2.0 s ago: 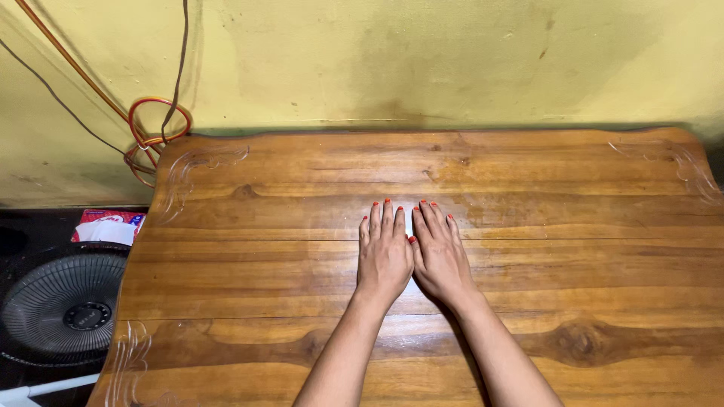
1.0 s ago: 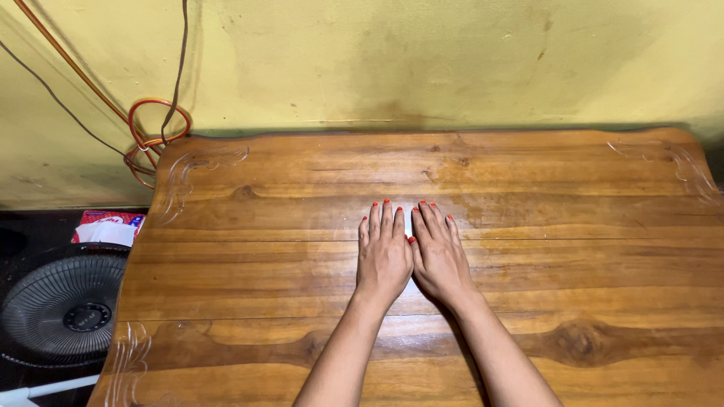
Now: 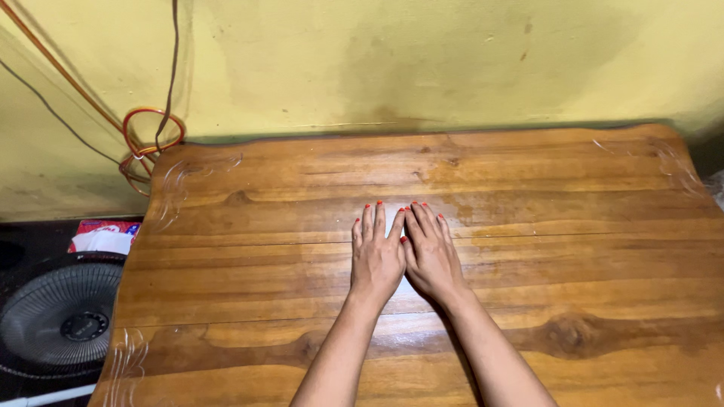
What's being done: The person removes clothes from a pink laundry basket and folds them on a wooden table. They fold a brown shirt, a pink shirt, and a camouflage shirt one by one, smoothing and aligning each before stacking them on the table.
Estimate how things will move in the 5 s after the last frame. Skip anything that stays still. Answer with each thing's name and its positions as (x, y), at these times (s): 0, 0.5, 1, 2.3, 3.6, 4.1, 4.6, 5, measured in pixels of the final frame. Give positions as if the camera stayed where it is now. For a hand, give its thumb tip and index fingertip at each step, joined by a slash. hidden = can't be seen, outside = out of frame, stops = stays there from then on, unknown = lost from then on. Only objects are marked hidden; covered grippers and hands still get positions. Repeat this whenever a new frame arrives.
left hand: (399, 240)/(399, 211) (428, 246)/(434, 215) (657, 369)/(695, 345) outside outside outside (709, 235)/(678, 205) outside/(722, 56)
right hand: (407, 240)/(409, 210) (440, 246)/(447, 215) (670, 385)/(716, 358) outside outside outside outside outside

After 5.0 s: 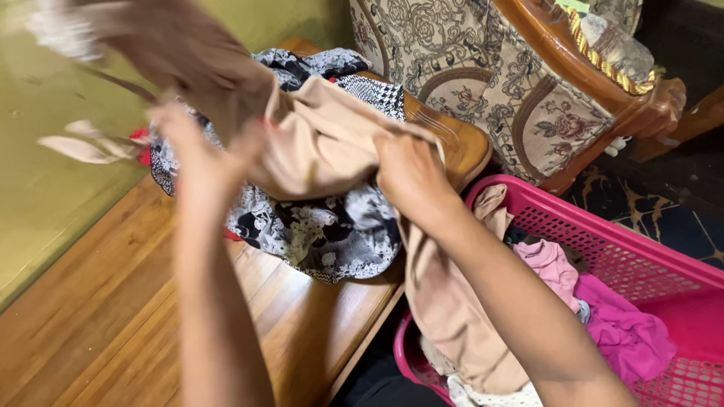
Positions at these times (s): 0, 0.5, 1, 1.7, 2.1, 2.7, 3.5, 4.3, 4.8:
beige lace-trimmed garment: (328, 147) (288, 119) (305, 108) (322, 116) (275, 182) stops
bunch of small purple and blue clothes: (479, 325) (479, 325) (479, 325) (479, 325) (486, 275) (257, 79) (234, 151) stops
beige elastic-cuffed garment: hidden (512, 372) (512, 372) (531, 337) (522, 347) (418, 220) (321, 122) (266, 95) (156, 52)
light pink shirt: (549, 269) (549, 269) (549, 269) (549, 269) (549, 269) (454, 181) (454, 272) (451, 229) (277, 25)
green camouflage shirt: hidden hidden hidden (508, 259) hidden hidden (445, 155) (409, 257) outside
left hand: (272, 113)/(155, 68) (172, 101)/(142, 80) (375, 196)/(355, 166) (385, 191)/(382, 149) (462, 312)/(473, 240) (269, 125)/(178, 11) (154, 21)/(125, 0) (354, 156)/(340, 115) (331, 134)/(224, 63)
right hand: (398, 159)/(382, 147) (351, 250)/(341, 135) (306, 125)/(285, 42) (464, 356)/(457, 286) (481, 285)/(485, 259) (368, 131)/(381, 46) (388, 224)/(410, 111) (415, 194)/(424, 152) (277, 38)/outside

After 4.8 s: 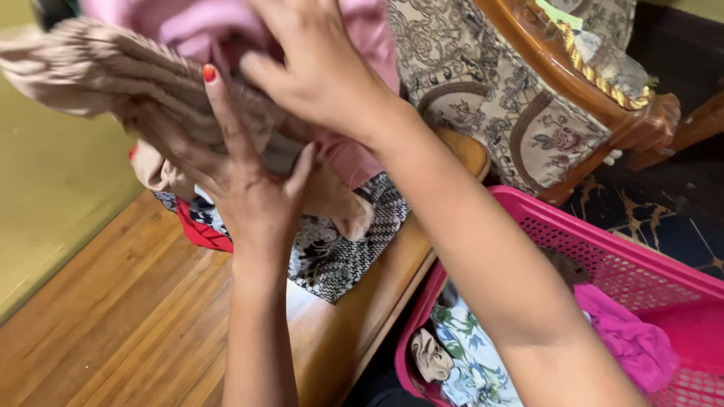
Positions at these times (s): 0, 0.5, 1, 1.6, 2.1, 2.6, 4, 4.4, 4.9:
beige elastic-cuffed garment: (136, 79) (106, 253) stops
light pink shirt: (260, 45) (223, 120) stops
green camouflage shirt: (51, 14) (173, 130) stops
light blue floral garment: (469, 350) (469, 350) (460, 353) (465, 143) (160, 157) (278, 140) (266, 154) (281, 149) (252, 141)
brown shirt: (566, 269) (566, 269) (566, 269) (556, 140) (232, 85) (239, 51) (208, 70) (208, 70) (200, 38)
left hand: (321, 154)/(209, 91) (441, 254)/(448, 219) (443, 356)/(452, 323) (420, 194)/(397, 138) (179, 153)/(70, 90) (215, 157)/(146, 123) (194, 306)/(167, 290) (160, 315)/(143, 306) (158, 322)/(139, 306)
right hand: (262, 62)/(229, 17) (438, 254)/(443, 217) (467, 344)/(459, 320) (476, 156)/(494, 109) (203, 154)/(180, 70) (220, 150)/(179, 91) (162, 229)/(146, 200) (186, 123)/(189, 101) (218, 58)/(217, 57)

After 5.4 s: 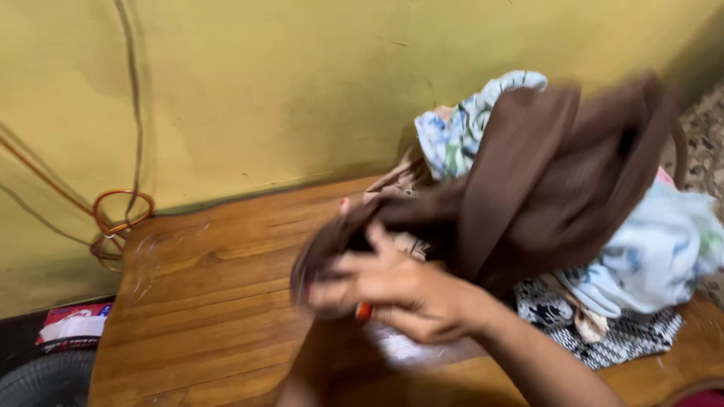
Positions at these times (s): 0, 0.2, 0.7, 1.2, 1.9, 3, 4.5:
light blue floral garment: (628, 249) (628, 249) (529, 236) (574, 170) (534, 198) stops
brown shirt: (520, 192) (334, 307) (273, 293) (310, 286) (307, 293) (275, 293) (280, 299)
left hand: (392, 268)/(381, 221) (327, 263)/(340, 230) (257, 259)/(253, 262) (316, 277)/(313, 279) (357, 327)/(324, 254) (220, 337)/(157, 335) (264, 333)/(241, 303)
right hand: (368, 306)/(343, 308) (358, 340)/(345, 311) (451, 246)/(430, 201) (560, 146)/(547, 108) (434, 241)/(432, 197) (383, 273)/(377, 236) (333, 312)/(346, 278)

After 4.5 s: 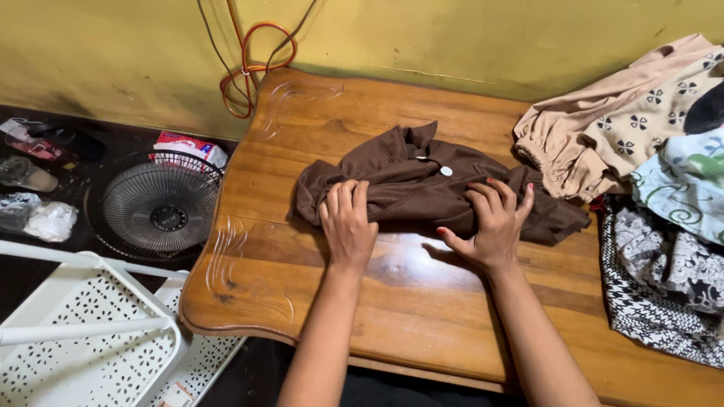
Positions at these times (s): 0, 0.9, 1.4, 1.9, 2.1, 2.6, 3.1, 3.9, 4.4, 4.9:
brown shirt: (424, 187) (440, 189) (445, 185) (414, 206) (423, 206) (442, 201) (426, 229) (417, 263) (437, 243) (435, 229)
left hand: (371, 220)/(365, 183) (409, 216)/(407, 196) (395, 207)/(374, 193) (428, 183)/(339, 154) (417, 168)/(375, 109) (395, 229)/(410, 207) (379, 243)/(373, 252) (350, 237)/(326, 199) (342, 138)/(331, 122) (401, 193)/(380, 158)
right hand: (443, 225)/(469, 197) (473, 206)/(489, 197) (494, 220)/(509, 191) (572, 202)/(606, 185) (544, 189)/(579, 171) (497, 227)/(526, 177) (499, 293)/(486, 269) (532, 193)/(527, 173) (540, 162)/(541, 151) (477, 204)/(501, 178)

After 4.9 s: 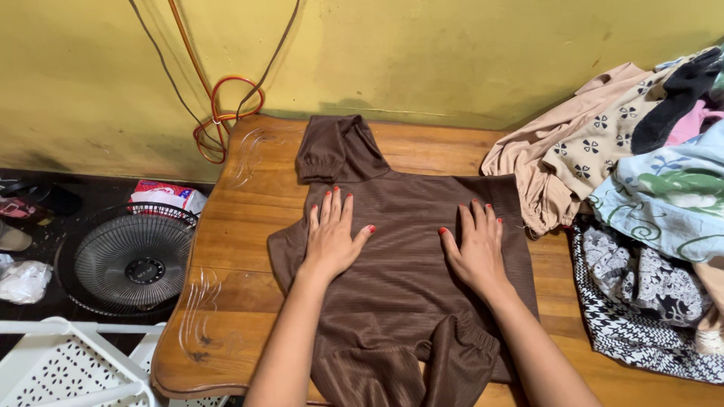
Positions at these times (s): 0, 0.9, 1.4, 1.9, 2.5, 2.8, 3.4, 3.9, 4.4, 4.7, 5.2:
left hand: (369, 227)/(347, 194) (291, 262)/(283, 257) (282, 254)/(280, 255) (406, 296)/(383, 250) (421, 291)/(399, 243) (422, 299)/(399, 247) (421, 323)/(406, 268) (367, 318)/(352, 266) outside/(411, 388) (410, 392)/(407, 349) (369, 313)/(389, 272)
right hand: (443, 233)/(463, 205) (418, 247)/(437, 212) (419, 242)/(436, 209) (429, 239)/(441, 213) (412, 270)/(429, 224) (420, 276)/(442, 232) (423, 288)/(444, 243) (447, 295)/(466, 254) (431, 364)/(434, 336) (450, 337)/(452, 339) (452, 319)/(433, 296)

